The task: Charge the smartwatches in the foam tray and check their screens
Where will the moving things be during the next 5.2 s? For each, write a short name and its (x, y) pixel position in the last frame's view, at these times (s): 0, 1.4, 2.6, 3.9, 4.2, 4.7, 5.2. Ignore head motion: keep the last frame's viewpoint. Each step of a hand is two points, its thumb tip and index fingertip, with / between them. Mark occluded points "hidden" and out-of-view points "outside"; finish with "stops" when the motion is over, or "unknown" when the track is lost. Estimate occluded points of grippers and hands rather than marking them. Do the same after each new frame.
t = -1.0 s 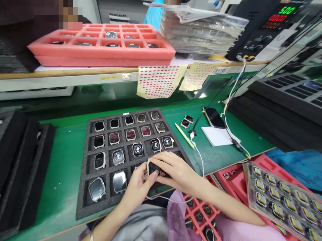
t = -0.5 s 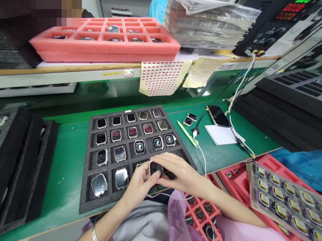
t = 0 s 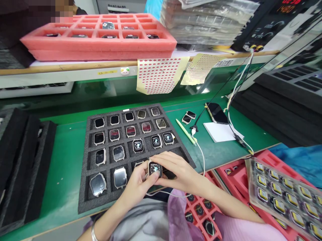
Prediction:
silver square smartwatch: (155, 170) (175, 155) stops
silver square smartwatch: hidden (160, 163) (142, 165) (147, 172) (140, 169) stops
left hand: (160, 170)/(164, 164) (153, 178)/(151, 167) (151, 171)/(149, 162) (151, 184)/(147, 161) (149, 176)/(150, 162) (146, 170)/(147, 167) (147, 171)/(149, 166)
right hand: (155, 182)/(149, 159) (161, 171)/(155, 156) (145, 171)/(139, 158) (149, 177)/(137, 161) (143, 175)/(133, 161) (141, 175)/(133, 161) (144, 180)/(135, 162)

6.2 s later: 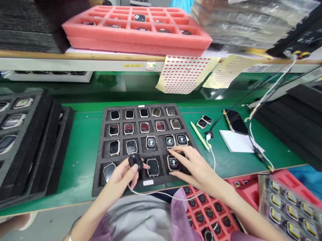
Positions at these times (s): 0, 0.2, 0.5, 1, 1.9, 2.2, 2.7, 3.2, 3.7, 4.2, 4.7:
black charging puck with white cable: (135, 161) (135, 161) (132, 160) hidden hidden hidden hidden hidden (118, 171) (110, 162) (116, 167)
silver square smartwatch: (153, 167) (151, 168) (151, 167) (134, 164) (136, 169) (136, 177) (136, 181) (140, 178) (151, 166) hidden hidden
silver square smartwatch: (130, 167) (130, 167) (130, 167) (130, 167) (130, 167) (130, 167) (130, 167) (130, 167) (130, 167) (128, 171) (120, 171)
left hand: (138, 164)/(144, 161) (139, 164)/(143, 160) (142, 172)/(141, 159) (145, 170)/(146, 158) (147, 171)/(147, 170) (146, 184)/(149, 181) (145, 186)/(148, 184) (150, 180)/(151, 175) (120, 167)/(129, 172) (112, 164)/(119, 160) (129, 177)/(132, 163)
right hand: (172, 169)/(166, 152) (153, 174)/(151, 165) (154, 173)/(152, 163) (139, 171)/(133, 159) (142, 179)/(133, 159) (146, 176)/(133, 168) (146, 182)/(135, 169) (144, 187)/(136, 168) (153, 178)/(147, 160) (131, 176)/(131, 166) (127, 174)/(122, 162)

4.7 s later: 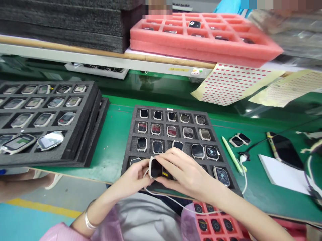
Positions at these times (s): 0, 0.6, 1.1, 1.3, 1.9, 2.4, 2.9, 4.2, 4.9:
black charging puck with white cable: (146, 163) (150, 170) (144, 161) (147, 162) (144, 163) (147, 175) (151, 180) (158, 171) (148, 173)
silver square smartwatch: (156, 168) (159, 167) (165, 170) (167, 167) (167, 168) (170, 184) (171, 196) (168, 172) (171, 176)
left hand: (159, 177)/(161, 164) (165, 179)/(161, 167) (159, 169)/(152, 157) (165, 177)/(154, 160) (160, 169)/(152, 163) (167, 185)/(153, 175) (170, 199)/(155, 177) (170, 190)/(171, 174) (165, 173)/(162, 174)
right hand: (160, 174)/(156, 160) (159, 177)/(154, 159) (165, 169)/(160, 160) (169, 165)/(161, 157) (169, 171)/(163, 157) (174, 193)/(162, 174) (177, 220)/(163, 180) (169, 180)/(165, 162) (174, 174)/(165, 166)

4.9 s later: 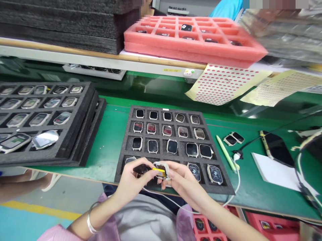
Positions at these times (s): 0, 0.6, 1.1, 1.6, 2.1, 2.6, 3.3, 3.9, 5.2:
black charging puck with white cable: (141, 170) (140, 177) (142, 177) (143, 179) (143, 180) (145, 163) hidden hidden hidden
silver square smartwatch: (161, 171) (163, 182) (163, 182) (165, 182) (163, 184) (170, 168) (161, 170) (160, 167) (160, 174)
left hand: (157, 169)/(155, 170) (159, 180)/(154, 182) (162, 181)/(156, 178) (163, 182)/(160, 174) (164, 182)/(155, 184) (156, 171)/(156, 158) (155, 160)/(166, 175) (163, 168)/(160, 175) (161, 175)/(165, 184)
right hand: (166, 170)/(158, 163) (172, 191)/(158, 173) (170, 190)/(155, 181) (165, 188)/(158, 172) (164, 190)/(159, 175) (176, 164)/(166, 159) (162, 179)/(156, 160) (159, 180)/(156, 158) (167, 174)/(157, 165)

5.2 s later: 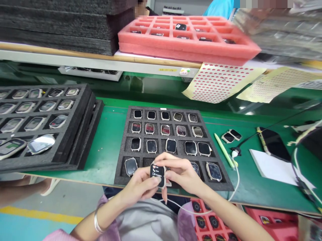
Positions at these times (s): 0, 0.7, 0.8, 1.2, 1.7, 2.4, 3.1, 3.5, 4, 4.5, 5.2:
black charging puck with white cable: hidden hidden hidden hidden (128, 177) (123, 165) hidden hidden hidden (122, 172) (157, 187)
silver square smartwatch: (157, 175) (154, 172) (154, 172) (151, 172) (148, 168) stops
left hand: (159, 176)/(164, 184) (157, 172)/(159, 176) (157, 172)/(159, 175) (158, 192)/(156, 180) (128, 181)/(130, 190) (129, 184)/(130, 172) (139, 169)/(142, 167) (138, 171)/(143, 165) (140, 171)/(144, 164) (129, 180)/(128, 169) (158, 206)/(163, 181)
right hand: (165, 174)/(155, 165) (156, 181)/(149, 162) (156, 181)/(149, 162) (152, 183)/(147, 163) (150, 176)/(146, 157) (134, 172)/(124, 154) (135, 176)/(129, 159) (134, 178)/(128, 160) (135, 179)/(129, 160) (131, 172)/(130, 156) (168, 238)/(151, 211)

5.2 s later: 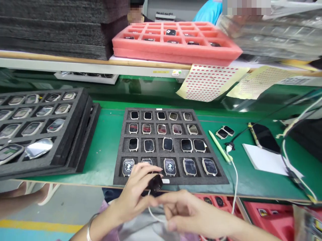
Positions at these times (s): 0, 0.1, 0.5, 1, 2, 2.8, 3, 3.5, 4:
black charging puck with white cable: (155, 183) (152, 177) (214, 150) (214, 143) stops
silver square smartwatch: (147, 163) (147, 163) (147, 163) (147, 163) (167, 155) (166, 155) (167, 157) (166, 160) (166, 160)
silver square smartwatch: (128, 167) (128, 167) (136, 166) (132, 164) (147, 161) (145, 159) (144, 160) stops
left hand: (156, 200)/(161, 177) (148, 192)/(151, 170) (142, 158)/(143, 161) (133, 160)/(130, 158) (148, 154)/(151, 147) (152, 162)/(150, 149) (151, 162)/(149, 149) (151, 165)/(150, 153) (150, 165)/(150, 153)
right hand: (167, 230)/(150, 206) (190, 195)/(177, 193) (246, 140)/(240, 141) (163, 168)/(153, 164) (167, 153)/(161, 145) (170, 154)/(163, 143) (170, 156)/(162, 144) (167, 162)/(161, 150) (167, 161)/(161, 150)

